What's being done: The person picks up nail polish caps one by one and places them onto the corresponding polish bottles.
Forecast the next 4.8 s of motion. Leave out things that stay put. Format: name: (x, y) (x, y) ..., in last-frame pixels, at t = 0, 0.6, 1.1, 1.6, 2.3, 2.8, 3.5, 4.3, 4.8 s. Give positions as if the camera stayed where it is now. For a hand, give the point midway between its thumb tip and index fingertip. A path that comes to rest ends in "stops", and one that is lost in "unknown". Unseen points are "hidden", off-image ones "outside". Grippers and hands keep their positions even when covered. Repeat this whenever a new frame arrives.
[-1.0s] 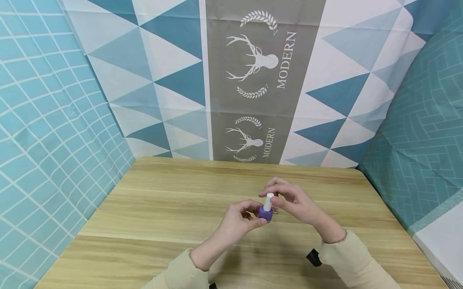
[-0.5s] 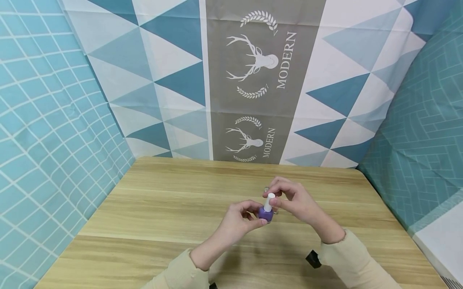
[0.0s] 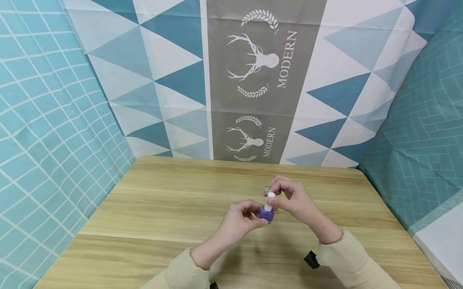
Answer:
purple nail polish bottle: (266, 214) (265, 211) (260, 208) (250, 197) (225, 185) (214, 176) (210, 172) (216, 173) (217, 177)
slim white nail polish cap: (270, 201) (268, 199) (262, 196) (251, 184) (225, 174) (213, 166) (210, 163) (216, 165) (218, 168)
left hand: (264, 217) (263, 215) (258, 210) (247, 200) (222, 186) (210, 178) (206, 174) (211, 175) (213, 178)
right hand: (265, 201) (264, 200) (271, 200) (288, 192) (304, 192) (307, 199) (301, 205) (295, 212) (292, 212)

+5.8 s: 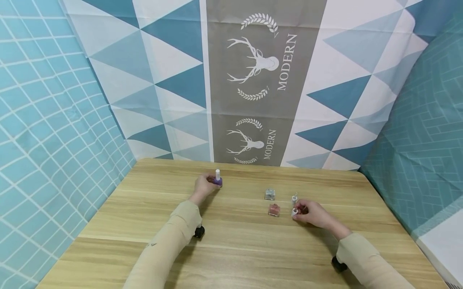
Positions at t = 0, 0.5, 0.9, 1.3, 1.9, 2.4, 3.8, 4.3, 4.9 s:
white cap with pink brush: (294, 213) (295, 213) (295, 214) (295, 213) (295, 213) (294, 213) (294, 214) (296, 211) (299, 204)
left hand: (213, 183) (210, 185) (212, 188) (226, 191) (247, 199) (259, 202) (271, 212) (270, 212) (267, 210)
right hand: (292, 217) (292, 217) (292, 217) (291, 218) (291, 218) (290, 218) (290, 219) (292, 215) (294, 207)

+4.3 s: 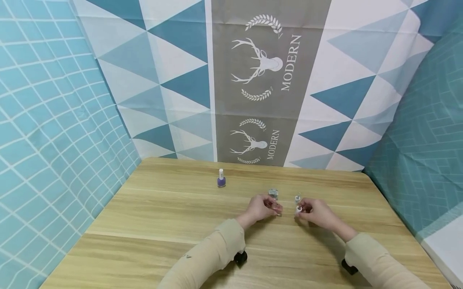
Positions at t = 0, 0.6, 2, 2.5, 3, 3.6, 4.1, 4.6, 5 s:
pink nail polish bottle: (277, 209) (274, 206) (255, 195) (252, 199) (252, 203) (256, 206) (258, 207) stops
white cap with pink brush: (299, 210) (302, 203) (298, 177) (292, 179) (284, 185) (279, 191) (278, 192) stops
left hand: (273, 211) (270, 209) (252, 197) (248, 198) (247, 204) (251, 206) (254, 207) stops
right hand: (295, 215) (297, 207) (294, 180) (290, 180) (282, 189) (277, 193) stops

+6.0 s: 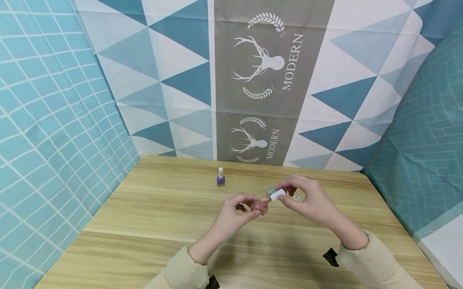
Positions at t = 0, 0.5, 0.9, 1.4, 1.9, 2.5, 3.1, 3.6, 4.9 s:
pink nail polish bottle: (260, 208) (262, 209) (263, 210) (263, 210) (264, 209) (265, 210) (268, 209) stops

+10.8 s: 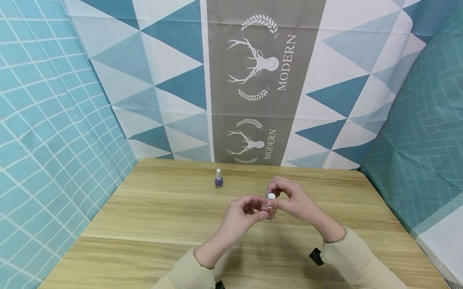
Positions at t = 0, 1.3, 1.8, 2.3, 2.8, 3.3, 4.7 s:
pink nail polish bottle: (269, 211) (268, 210) (267, 207) (266, 205) (265, 205) (260, 200) (215, 186)
white cap with pink brush: (271, 199) (270, 199) (268, 196) (266, 194) (266, 194) (260, 191) (212, 179)
left hand: (264, 209) (263, 208) (263, 206) (262, 204) (261, 203) (256, 199) (209, 187)
right hand: (263, 202) (264, 199) (263, 196) (262, 193) (262, 193) (268, 185) (302, 187)

